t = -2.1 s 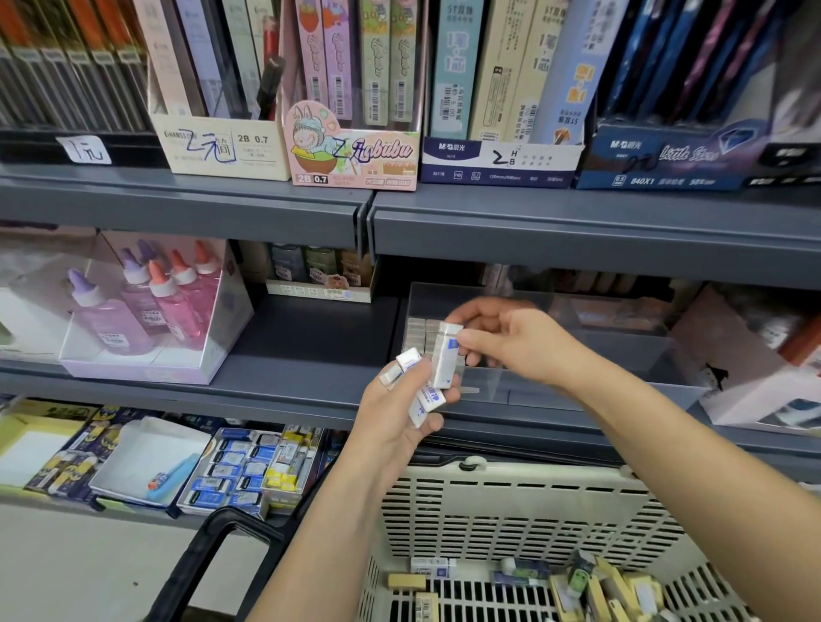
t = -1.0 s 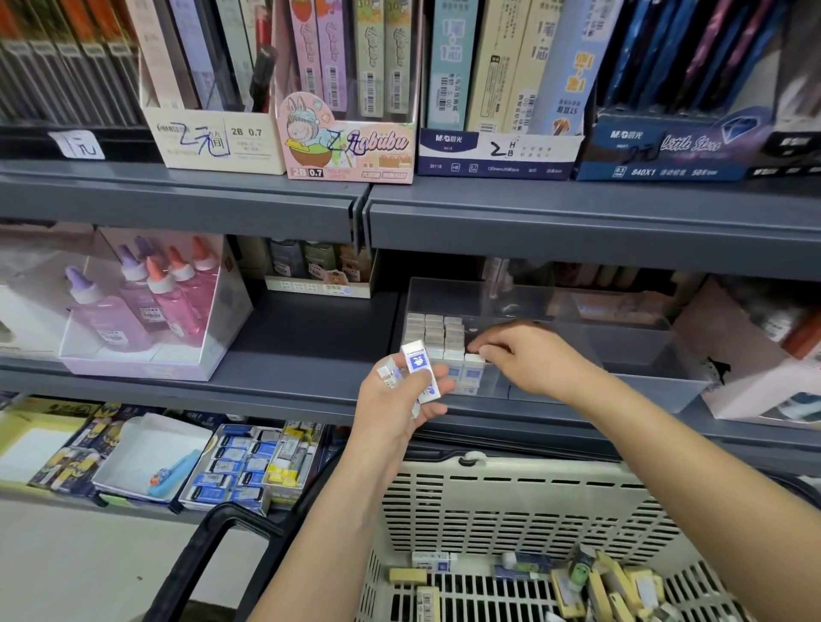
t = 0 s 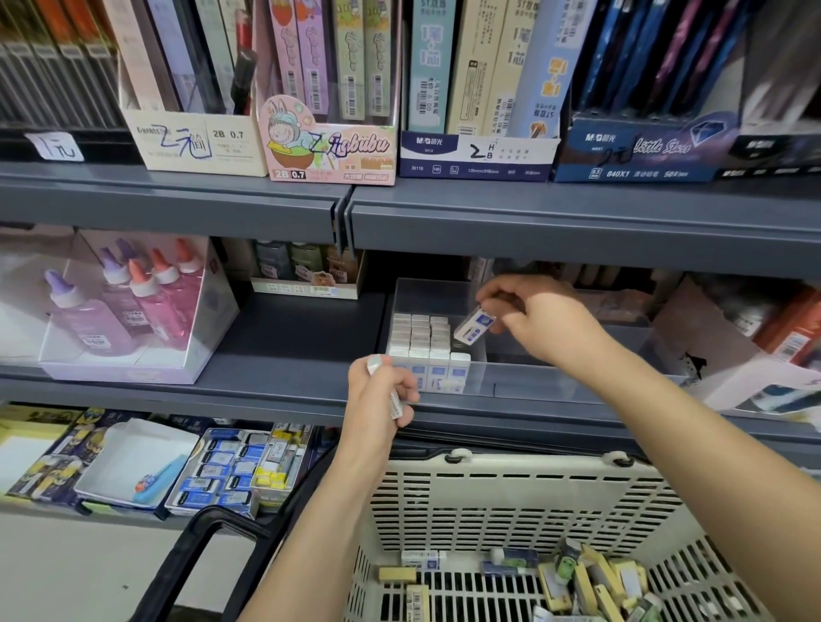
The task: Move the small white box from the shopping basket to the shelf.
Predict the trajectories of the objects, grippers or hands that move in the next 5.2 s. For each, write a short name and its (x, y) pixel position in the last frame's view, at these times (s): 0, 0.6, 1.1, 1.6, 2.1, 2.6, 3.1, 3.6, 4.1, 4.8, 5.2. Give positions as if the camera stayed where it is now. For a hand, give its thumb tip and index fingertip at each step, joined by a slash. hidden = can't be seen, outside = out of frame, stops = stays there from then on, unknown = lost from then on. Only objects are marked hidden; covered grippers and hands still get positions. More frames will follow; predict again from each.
small white box with blue label: (473, 326) (459, 351) hidden hidden hidden hidden hidden hidden hidden hidden hidden
small white box with blue label: (386, 387) (401, 368) (433, 375) (460, 324) (459, 342) hidden hidden hidden hidden hidden hidden
bunch of small white boxes: (423, 559) (423, 559) (423, 559) (423, 559) (423, 559) (423, 559) (428, 563) (432, 566) (439, 594) outside outside
left hand: (408, 380)/(394, 363) (409, 371)/(416, 357) (422, 370)/(445, 366) (406, 365)/(403, 344) (403, 372)/(387, 342) (408, 384)/(400, 356) (475, 523)/(485, 526) (417, 576)/(421, 533) (406, 589)/(421, 554) outside/(453, 618) outside
right hand: (483, 302)/(471, 306) (457, 340)/(449, 341) (436, 346)/(424, 348) (479, 314)/(480, 311) (466, 339)/(459, 341) (480, 339)/(466, 337) (518, 546)/(510, 548) (511, 583)/(495, 571) outside/(535, 611) (519, 612)/(516, 605) outside/(490, 605)

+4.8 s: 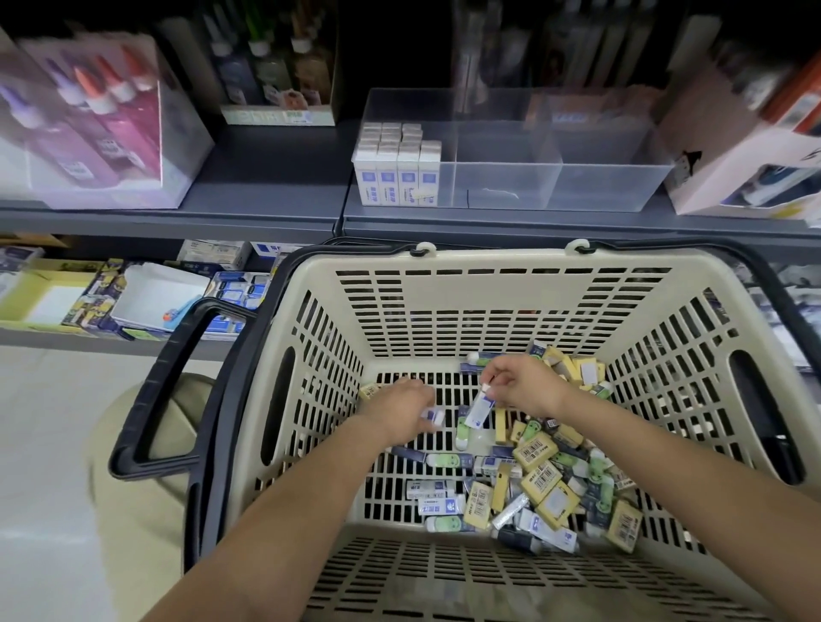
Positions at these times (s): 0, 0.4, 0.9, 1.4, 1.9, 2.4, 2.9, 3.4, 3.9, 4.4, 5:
bunch of small white boxes: (434, 415) (440, 409) (417, 398) (413, 399) (435, 385) (442, 397) (445, 404) (437, 401) (421, 404) (437, 381) (439, 387)
left hand: (441, 412)/(432, 401) (460, 397)/(457, 402) (439, 405)/(434, 395) (432, 404)/(430, 398) (460, 377)/(452, 378) (468, 395)/(458, 390) (470, 404)/(468, 397) (458, 413)/(449, 395) (441, 415)/(436, 401) (464, 375)/(453, 375) (464, 390)/(450, 379)
right hand: (484, 391)/(481, 386) (458, 398)/(458, 385) (439, 509)/(428, 471) (450, 462)/(457, 436) (462, 400)/(463, 394) (492, 481)/(478, 441) (463, 383)/(464, 377) (474, 429)/(470, 426) (449, 426)/(440, 404) (460, 392)/(467, 394) (498, 476)/(488, 459)

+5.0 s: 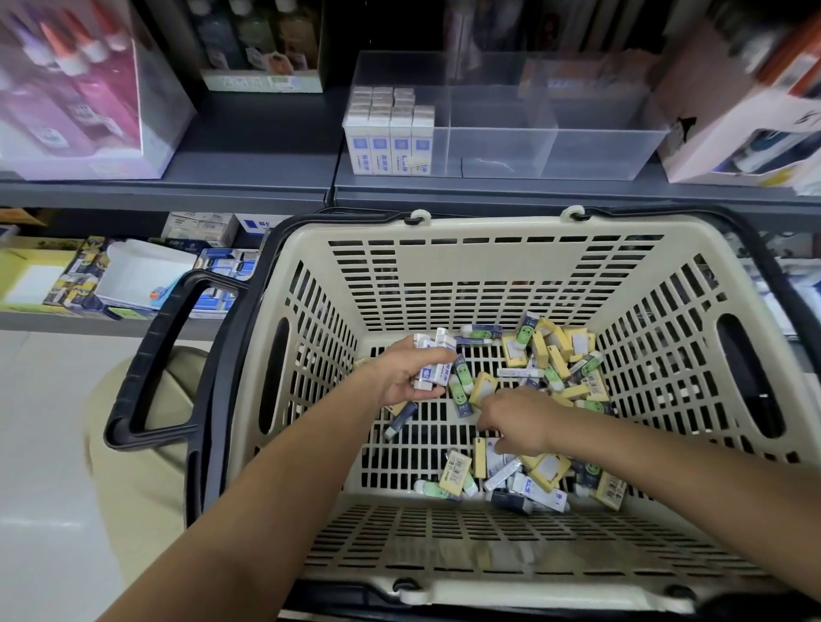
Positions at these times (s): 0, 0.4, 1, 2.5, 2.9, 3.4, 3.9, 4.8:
bunch of small white boxes: (434, 359) (435, 362) (435, 363) (459, 330) (453, 326) (453, 284) (425, 247) (388, 174)
small white box with blue label: hidden hidden hidden hidden hidden (490, 283) (462, 252) (448, 194)
left hand: (458, 361)/(444, 351) (460, 363)/(447, 352) (460, 366)/(446, 353) (471, 312)/(473, 316) (466, 321)/(461, 311) (467, 279)/(462, 263) (454, 236)/(450, 232) (406, 169)/(384, 144)
right hand: (492, 444)/(481, 428) (506, 427)/(492, 426) (490, 440)/(487, 441) (495, 324)/(484, 332) (478, 332)/(483, 326) (485, 284)/(477, 265) (457, 236)/(444, 221) (458, 175)/(451, 153)

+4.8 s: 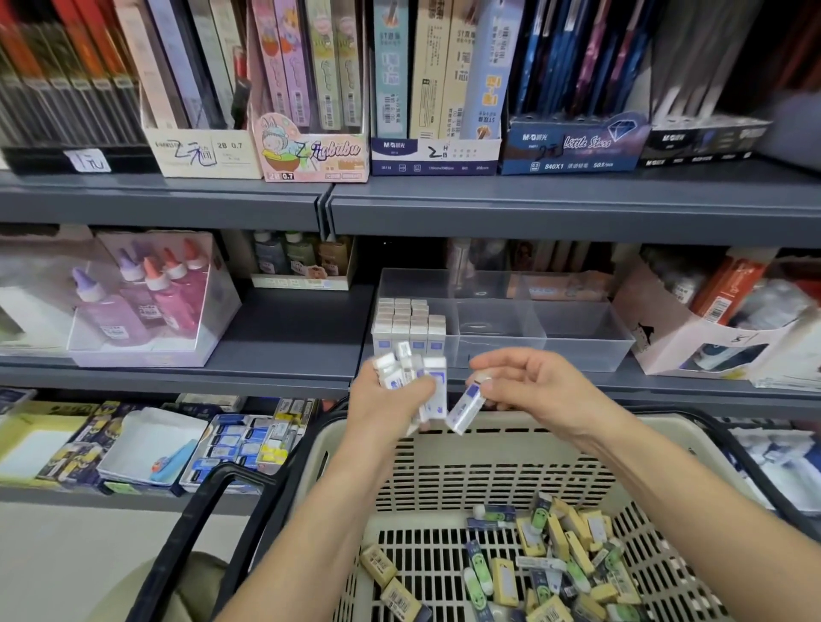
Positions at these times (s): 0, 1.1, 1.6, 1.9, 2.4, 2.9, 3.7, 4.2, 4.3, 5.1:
bunch of small white boxes: (413, 382) (390, 345) (391, 347) (388, 348) (381, 341) (378, 343) (393, 349) (391, 352) stops
small white box with blue label: (467, 405) (436, 316) hidden hidden hidden hidden hidden hidden hidden hidden
small white box with blue label: (435, 387) (411, 350) (412, 350) (424, 327) (417, 324) (439, 286) (435, 309) hidden hidden hidden
small white box with blue label: hidden hidden hidden hidden hidden hidden (407, 346) (414, 331) (418, 332) (436, 294)
left hand: (428, 378)/(410, 359) (407, 346)/(389, 326) (410, 346)/(392, 327) (411, 341)/(394, 328) (406, 339)/(387, 322) (402, 338)/(384, 326) (418, 336)/(397, 327) (420, 334)/(409, 327) (424, 339)/(410, 328) (411, 346)/(403, 334)
right hand: (475, 389)/(468, 371) (436, 309)/(443, 307) (410, 320)/(404, 324) (438, 308)/(428, 310) (434, 314)/(431, 311) (442, 273)/(435, 270) (444, 299)/(431, 306) (416, 317)/(415, 311) (419, 318)/(417, 310) (441, 281)/(440, 279)

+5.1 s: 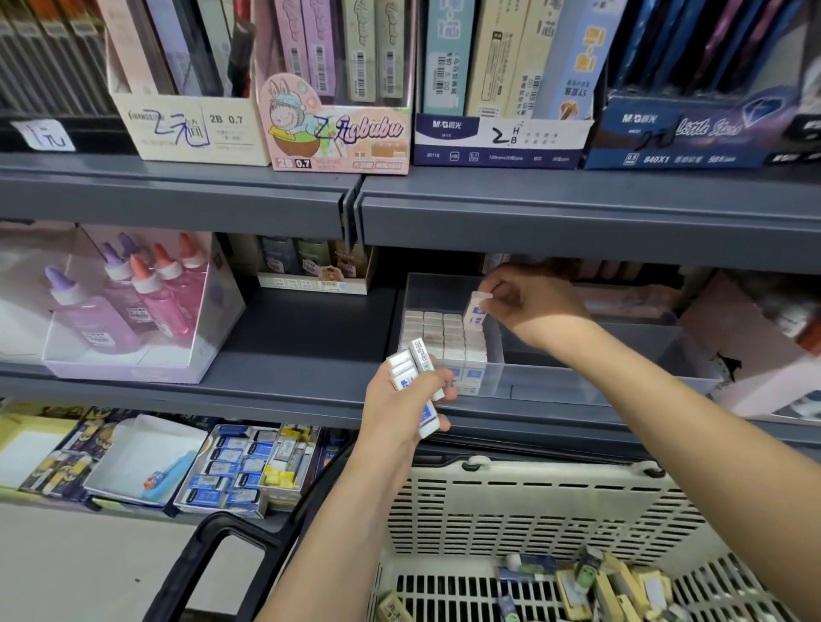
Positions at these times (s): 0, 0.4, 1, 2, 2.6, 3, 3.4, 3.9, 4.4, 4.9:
bunch of small white boxes: (416, 383) (417, 384) (422, 397) (426, 402) (437, 394) (440, 392) (418, 385) (421, 389) stops
small white box with blue label: (423, 360) (425, 361) (456, 359) (508, 328) (490, 348) hidden hidden hidden hidden hidden
small white box with blue label: hidden hidden hidden hidden hidden (464, 394) (451, 382) (509, 297) (503, 317) (503, 310)
left hand: (446, 375)/(436, 359) (448, 375)/(438, 360) (458, 380)/(455, 363) (464, 374)/(456, 377) (457, 396)/(459, 373) (467, 384)/(469, 372) (449, 368)/(453, 355) (442, 366)/(441, 365) stops
right hand: (482, 295)/(482, 292) (480, 314)/(473, 318) (466, 339)/(451, 334) (518, 330)/(508, 303) (482, 348)/(482, 337) (457, 366)/(463, 361) (437, 428)/(465, 391) (520, 304)/(513, 287) (511, 317)/(504, 303) (505, 315)/(507, 309)

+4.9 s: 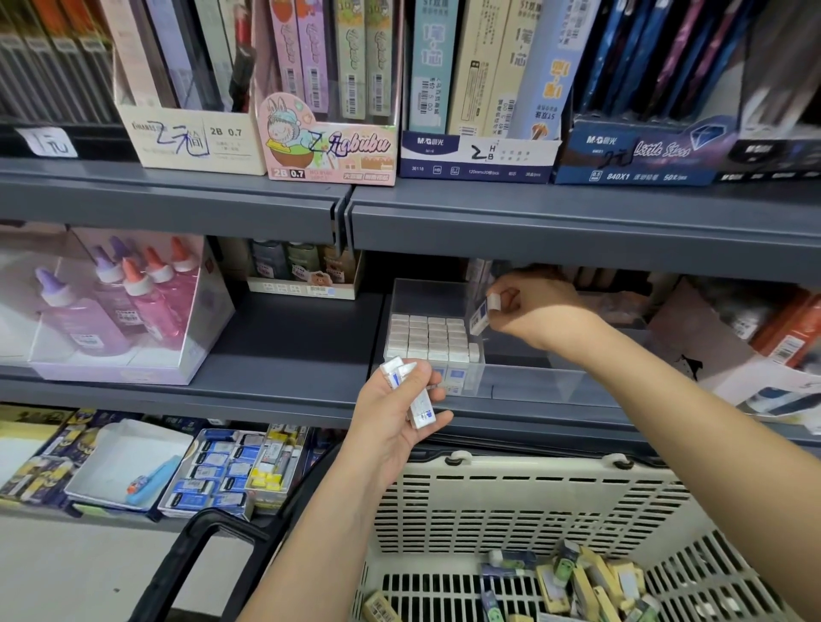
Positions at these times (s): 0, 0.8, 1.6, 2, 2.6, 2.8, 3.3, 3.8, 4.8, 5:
bunch of small white boxes: (410, 390) (416, 382) (410, 380) (419, 382) (422, 378) (424, 372) (426, 296) (403, 314) hidden hidden
small white box with blue label: hidden (440, 376) (464, 342) (486, 306) (476, 329) hidden hidden hidden hidden hidden
left hand: (432, 367)/(428, 366) (440, 369)/(445, 361) (428, 361)/(432, 363) (417, 373)/(428, 367) (420, 373)/(430, 359) (424, 369)/(426, 356) (375, 355)/(370, 338) (394, 369)/(387, 346) (554, 618)/(557, 610) outside/(527, 620)
right hand: (486, 318)/(488, 312) (440, 339)/(427, 340) (479, 326)/(478, 317) (492, 307)/(493, 297) (476, 320)/(472, 323) (471, 322)/(468, 325) (433, 271)/(430, 286) (399, 300)/(400, 313) outside outside

